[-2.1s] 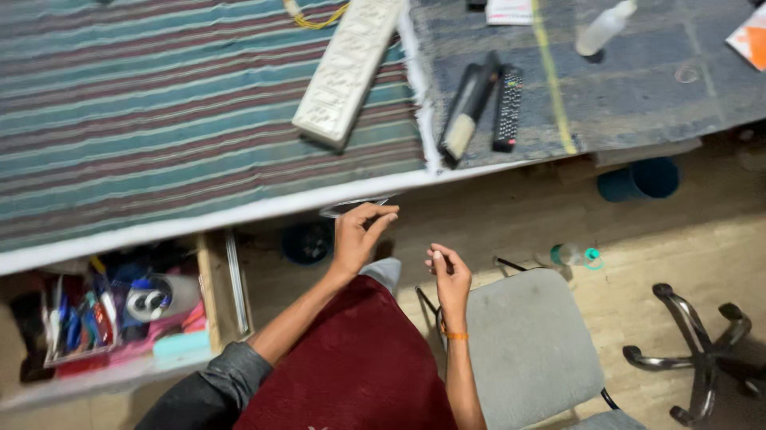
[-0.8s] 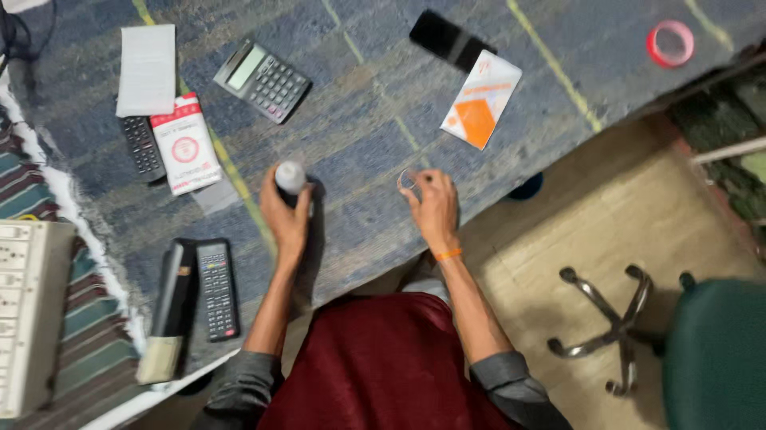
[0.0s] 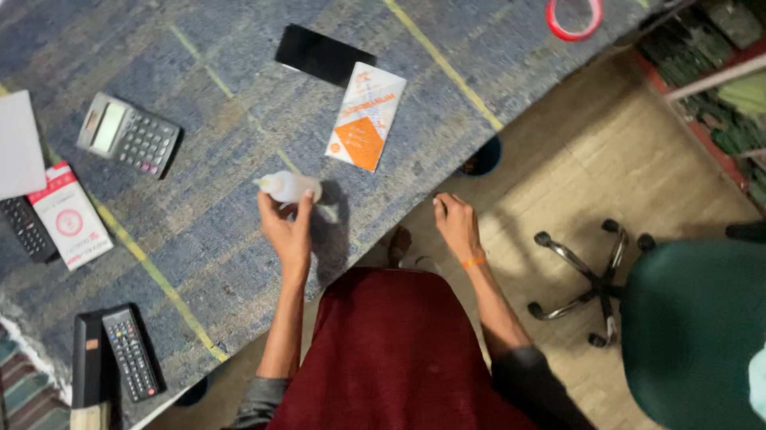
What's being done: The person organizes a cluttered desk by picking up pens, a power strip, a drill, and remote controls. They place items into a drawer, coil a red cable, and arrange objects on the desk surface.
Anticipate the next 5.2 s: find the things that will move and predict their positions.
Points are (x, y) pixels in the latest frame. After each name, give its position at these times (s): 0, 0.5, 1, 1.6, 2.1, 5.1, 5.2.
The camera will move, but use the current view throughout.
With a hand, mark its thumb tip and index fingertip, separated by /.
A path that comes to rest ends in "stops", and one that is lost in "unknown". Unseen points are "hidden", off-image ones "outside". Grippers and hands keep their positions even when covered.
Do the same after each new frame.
translucent white squeeze bottle: (290, 188) (264, 180) (263, 191) stops
orange and white packet: (365, 116) (365, 116) (371, 126) (289, 211) (279, 262) hidden hidden
left hand: (308, 192)/(282, 183) (292, 184)/(259, 175) (306, 200)/(259, 179) (332, 235)/(249, 185) (306, 243)/(228, 243) outside (49, 111)/outside
right hand: (434, 198)/(436, 196) (399, 112)/(410, 98) (409, 109)/(410, 102) (318, 235)/(311, 184) (317, 304)/(261, 231) (293, 247)/(296, 239) (290, 246)/(292, 241)

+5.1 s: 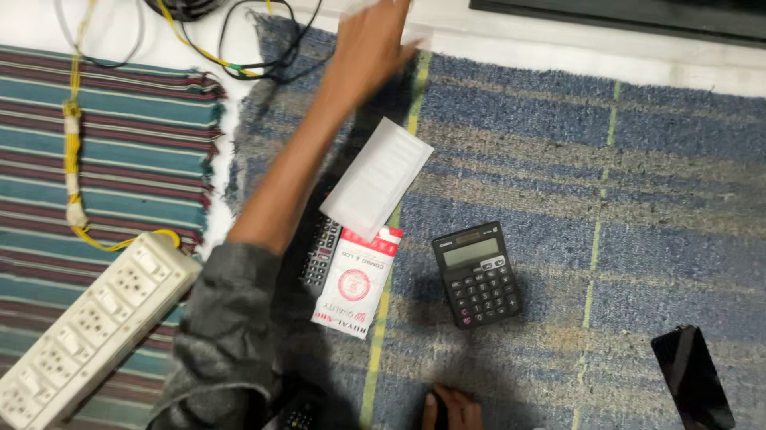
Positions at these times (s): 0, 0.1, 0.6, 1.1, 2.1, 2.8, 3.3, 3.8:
white foam sleeve: (377, 178) (377, 178) (407, 255) (445, 384) outside outside outside outside
red and white packet: (356, 281) (356, 281) (356, 281) (367, 248) outside outside outside hidden
clear plastic film: (346, 354) (346, 354) (346, 354) (347, 392) outside outside outside outside
left hand: (414, 66)/outside (392, 131)/(367, 67) (419, 240)/(414, 217) (392, 262)/(371, 226) (423, 406)/(436, 380) outside/(353, 415) outside outside
right hand: (432, 395)/(439, 388) (431, 390)/(435, 385) (443, 369)/(455, 347) (447, 377)/(448, 357) outside/(482, 396) outside outside outside

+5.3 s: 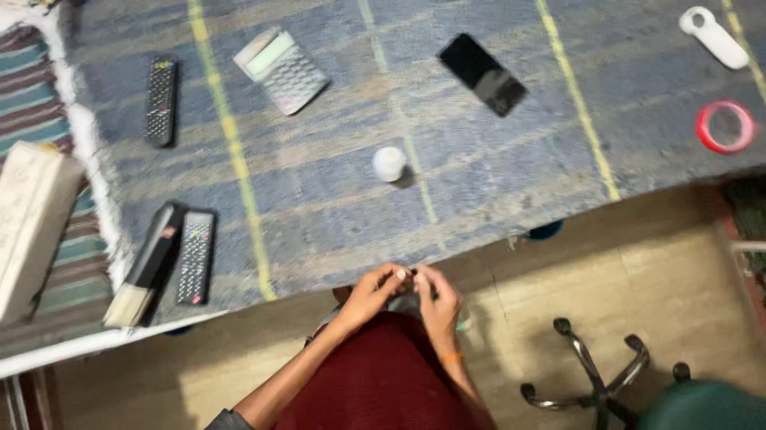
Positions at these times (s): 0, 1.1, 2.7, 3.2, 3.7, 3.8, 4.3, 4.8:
translucent white squeeze bottle: (389, 165) (389, 165) (389, 165) (327, 206) (303, 227) (312, 226) (321, 253) (324, 256)
black remote with coloured buttons: (160, 100) (160, 100) (207, 96) (241, 247) (262, 220) (274, 221) (297, 242) (308, 242)
black remote with red power button: (195, 257) (195, 257) (195, 257) (195, 257) (195, 257) (195, 257) (213, 237) (226, 248)
bunch of dark remotes and pale-bristled brush: (147, 264) (147, 264) (147, 264) (147, 264) (147, 264) (147, 264) (189, 241) (200, 239)
left hand: (400, 275)/(407, 276) (226, 269)/(240, 264) (218, 129)/(229, 117) (288, 273)/(263, 247) (235, 240)/(181, 212) (229, 233)/(156, 201) (253, 245)/(189, 199) (263, 248)/(214, 202)

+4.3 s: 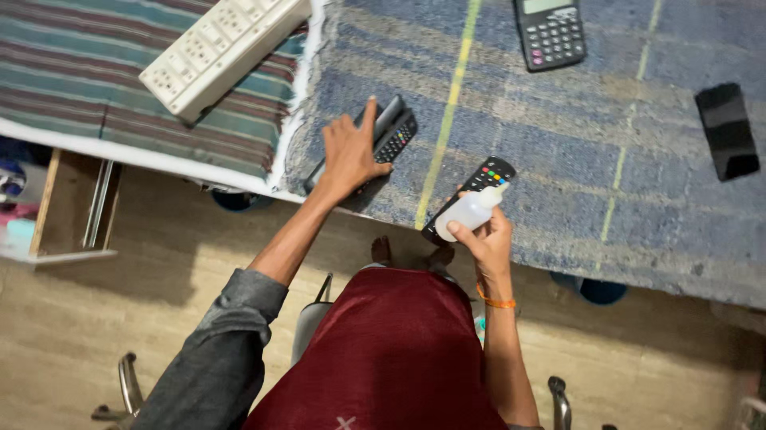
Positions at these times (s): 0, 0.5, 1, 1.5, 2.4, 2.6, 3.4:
translucent white squeeze bottle: (469, 213) (472, 217) (529, 235) (681, 324) outside outside outside
black remote with coloured buttons: (475, 192) (482, 198) (547, 221) (717, 322) outside outside outside
black remote with red power button: (390, 146) (397, 161) (464, 178) (707, 270) outside outside outside
bunch of dark remotes and pale-bristled brush: (365, 137) (377, 141) (474, 202) (701, 295) outside outside outside
left hand: (390, 171)/(368, 99) (398, 178)/(385, 113) (448, 178)/(462, 184) (626, 260)/(622, 266) outside outside outside
right hand: (452, 224)/(463, 197) (454, 226)/(469, 199) (504, 238)/(527, 218) (647, 314)/(676, 310) outside outside outside

